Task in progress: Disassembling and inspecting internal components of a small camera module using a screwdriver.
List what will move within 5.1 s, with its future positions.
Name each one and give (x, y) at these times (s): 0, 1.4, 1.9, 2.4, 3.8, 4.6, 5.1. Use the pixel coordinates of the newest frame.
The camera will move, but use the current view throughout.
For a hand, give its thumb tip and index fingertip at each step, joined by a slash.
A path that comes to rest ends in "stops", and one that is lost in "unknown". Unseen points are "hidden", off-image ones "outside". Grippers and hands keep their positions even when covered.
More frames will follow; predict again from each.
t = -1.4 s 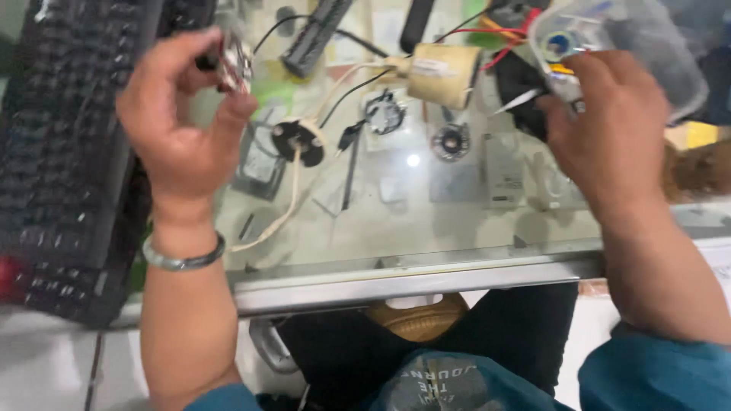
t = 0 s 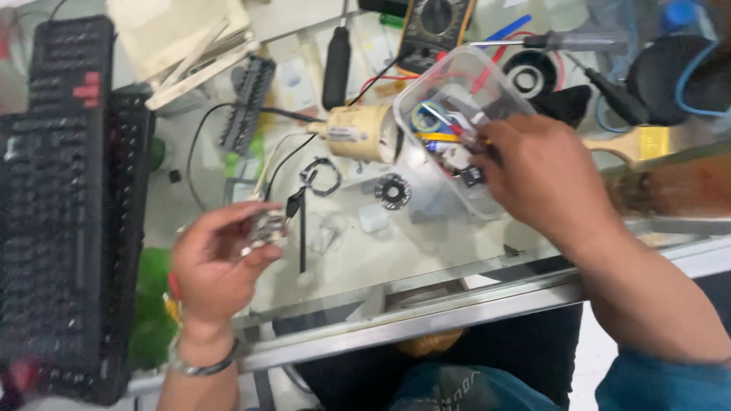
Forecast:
small camera circuit board: (266, 229) (349, 226) (344, 224) (351, 233) (361, 248) (361, 243) (364, 242)
red clear-handled screwdriver: (468, 134) (420, 230) (418, 222) (425, 226) (426, 246) (429, 239) (429, 232)
left hand: (282, 253)/(255, 212) (352, 248)/(346, 208) (348, 242)/(339, 208) (361, 247)/(342, 217) (363, 256)/(358, 235) (369, 255)/(356, 229) (369, 246)/(362, 228)
right hand: (481, 160)/(494, 150) (426, 236)/(433, 219) (436, 249)/(433, 203) (436, 245)/(434, 214) (425, 260)/(432, 236) (424, 255)/(437, 231) (424, 239)/(425, 235)

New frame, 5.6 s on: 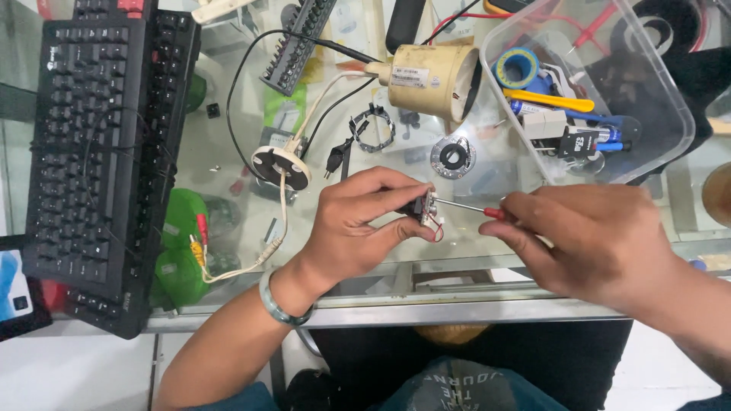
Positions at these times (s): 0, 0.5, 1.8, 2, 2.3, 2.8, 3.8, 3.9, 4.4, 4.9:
small camera circuit board: (425, 208) (430, 211) (418, 191) (418, 192) (421, 197) (426, 212) (426, 209) (427, 214) stops
left hand: (432, 224)/(427, 189) (436, 231)/(433, 193) (415, 213)/(423, 171) (415, 213)/(423, 171) (425, 217)/(423, 177) (420, 227)/(428, 196) (429, 226)/(429, 192) (431, 233)/(431, 196) (428, 224)/(438, 198) (432, 235)/(434, 196)
right hand: (486, 237)/(509, 213) (496, 221)/(510, 248) (495, 221)/(503, 204) (495, 221)/(501, 204) (496, 223)/(496, 208) (500, 230)/(510, 226) (491, 229)/(514, 216) (491, 237)/(514, 225) (494, 221)/(516, 264) (477, 241)/(505, 213)

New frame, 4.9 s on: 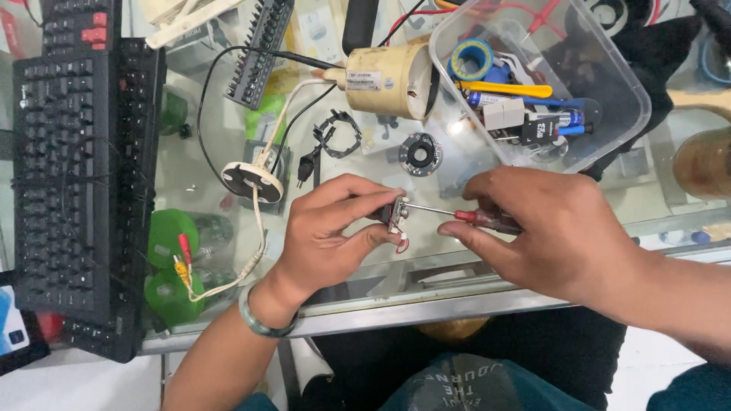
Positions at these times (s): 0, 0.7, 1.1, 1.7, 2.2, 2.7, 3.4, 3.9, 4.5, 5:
small camera circuit board: (395, 213) (389, 201) (378, 196) (368, 186) (388, 200) (305, 239) (333, 234) (367, 225) (379, 225) (383, 226)
red clear-handled screwdriver: (475, 217) (630, 64) (684, 19) (623, 61) (634, 79) (545, 176) (495, 259) (496, 219) (491, 236) (476, 237)
clear plastic tool container: (539, 80) (539, 80) (539, 80) (526, 79) (511, 94) (490, 235) (478, 208) stops
yellow plastic pry tool: (507, 89) (507, 89) (507, 89) (508, 87) (509, 97) (480, 230) (429, 202) (429, 202) (429, 202) (441, 203)
small white adapter block: (504, 113) (504, 113) (504, 113) (502, 114) (500, 128) (494, 254) (482, 226) (473, 205) (450, 163) (450, 163)
left hand: (402, 232)/(396, 193) (382, 215)/(390, 168) (370, 212)/(383, 168) (356, 203)/(365, 162) (383, 217)/(387, 180) (292, 260)/(290, 204) (323, 240)/(311, 203) (365, 240)/(365, 188) (377, 240)/(378, 191) (380, 247)/(380, 189)
right hand: (447, 234)/(473, 203) (640, 69)/(610, 55) (649, 25)/(653, 11) (607, 71)/(632, 81) (611, 72)/(614, 61) (545, 169)/(533, 180) (485, 263)/(481, 233) (497, 195)/(483, 187) (497, 213)/(463, 206) (462, 198)/(475, 204)

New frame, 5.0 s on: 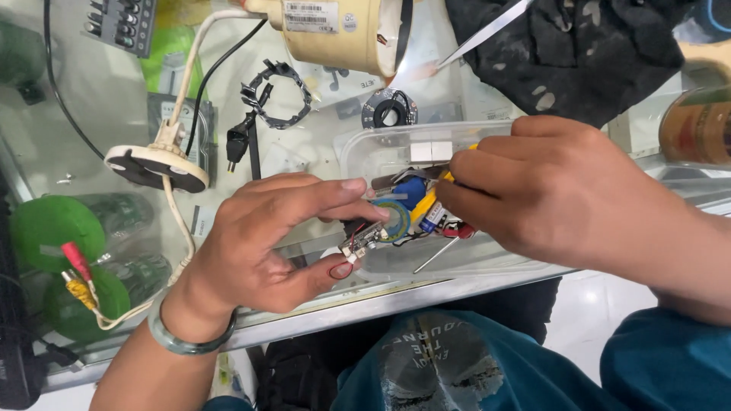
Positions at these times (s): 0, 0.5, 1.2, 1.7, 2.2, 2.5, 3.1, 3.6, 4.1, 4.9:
small camera circuit board: (362, 239) (367, 234) (373, 237) (377, 240) (378, 243) (380, 243) (378, 244) (379, 246) (380, 248) (382, 255)
red clear-handled screwdriver: (467, 231) (480, 237) (502, 237) (509, 199) (536, 184) (527, 188) (532, 170) (512, 185) (508, 172) (528, 206)
yellow plastic pry tool: (432, 199) (459, 134) stops
left hand: (359, 264)/(356, 191) (360, 259)/(353, 179) (369, 261)/(353, 184) (372, 271)/(357, 185) (371, 265)/(361, 182) (372, 266)/(364, 184) (373, 267)/(361, 187) (375, 272)/(366, 186) (373, 271)/(361, 197) (370, 278)/(360, 202)
right hand: (448, 182)/(465, 191) (457, 209)/(442, 195) (518, 210)/(480, 195) (518, 156)/(475, 153) (510, 157)/(483, 147) (498, 174)/(505, 165) (506, 154)/(487, 139) (541, 138)/(544, 172) (535, 126)/(542, 158) (547, 172)/(509, 171)

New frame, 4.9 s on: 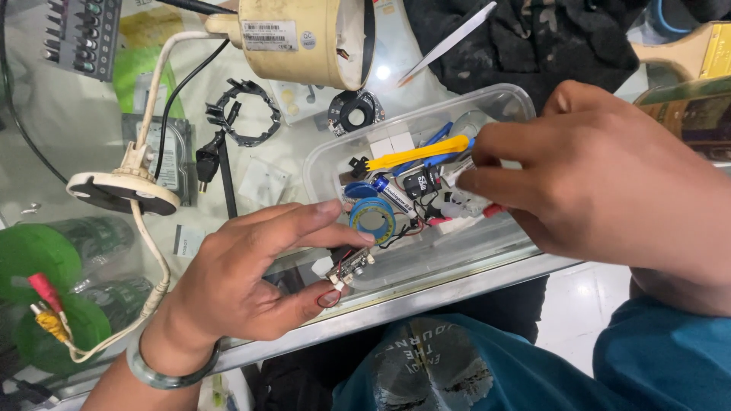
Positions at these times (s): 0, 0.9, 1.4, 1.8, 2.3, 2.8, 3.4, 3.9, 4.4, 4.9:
small camera circuit board: (351, 267) (350, 265) (332, 244) (334, 242) (335, 243) (331, 246) (314, 236) (307, 223) (285, 203) (223, 163)
red clear-handled screwdriver: (496, 209) (507, 191) (505, 185) (489, 230) (454, 206) (474, 215) (510, 145) (551, 106) (563, 61) (597, 29)
clear plastic tool container: (428, 186) (428, 186) (428, 186) (428, 186) (428, 186) (428, 186) (451, 204) (497, 173) (514, 129) (516, 85)
yellow plastic pry tool: (418, 153) (418, 153) (418, 153) (418, 153) (401, 155) (438, 211) (459, 187) (505, 157) (534, 129) (537, 108)
small white adapter block: (392, 147) (392, 147) (392, 147) (392, 147) (378, 150) (405, 152) (432, 154) (479, 127) (505, 85) (527, 52)
left hand: (342, 291)/(324, 217) (343, 288)/(333, 212) (333, 270)/(302, 187) (334, 266)/(303, 184) (333, 271)/(305, 181) (333, 276)/(300, 181) (319, 256)/(276, 170) (303, 245)/(259, 157) (302, 239)/(271, 164) (252, 197)/(121, 83)
right hand: (511, 175)/(475, 176) (487, 157)/(462, 137) (494, 164)/(480, 145) (485, 204)/(451, 189) (451, 170)/(392, 152) (498, 178)/(409, 171) (526, 115)/(461, 112) (572, 79)/(503, 79) (575, 41)/(537, 22) (609, 33)/(586, 14)

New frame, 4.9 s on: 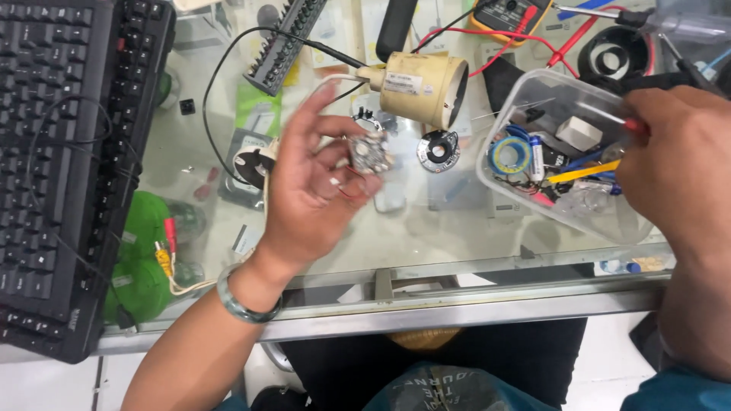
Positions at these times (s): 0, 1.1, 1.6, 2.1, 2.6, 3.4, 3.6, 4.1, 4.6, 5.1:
small camera circuit board: (368, 154) (374, 165) (375, 173) (379, 179) (381, 179) (394, 182) (391, 184) (401, 195) (405, 198) (407, 202)
red clear-handled screwdriver: (635, 126) (558, 158) (618, 139) (667, 119) stops
clear plastic tool container: (568, 154) (588, 163) (638, 128) (664, 103) stops
round LED ring board: (439, 150) (439, 150) (439, 150) (439, 150) (439, 150) (441, 149) (447, 162) (466, 177) (432, 209) (427, 211)
yellow plastic pry tool: (585, 172) (623, 176) hidden hidden hidden (636, 145) stops
small white adapter block: (578, 134) (580, 139) (634, 130) (682, 107) stops
left hand: (377, 182)/(330, 94) (389, 187)/(380, 146) (393, 192)/(382, 151) (400, 200)/(389, 160) (402, 202)/(391, 160) (409, 206)/(399, 157) (413, 214)/(395, 152) (417, 223)/(405, 157) (416, 218)/(417, 171) (418, 222)/(419, 173)
right hand: (644, 128)/(626, 113) (525, 199)/(548, 218) (586, 162)/(589, 195) (579, 118)/(544, 85) (650, 64)/(652, 72) (433, 171)/(451, 140) (443, 182)/(455, 148) (464, 207)/(481, 164) (433, 242)/(451, 197) (434, 246)/(441, 200)

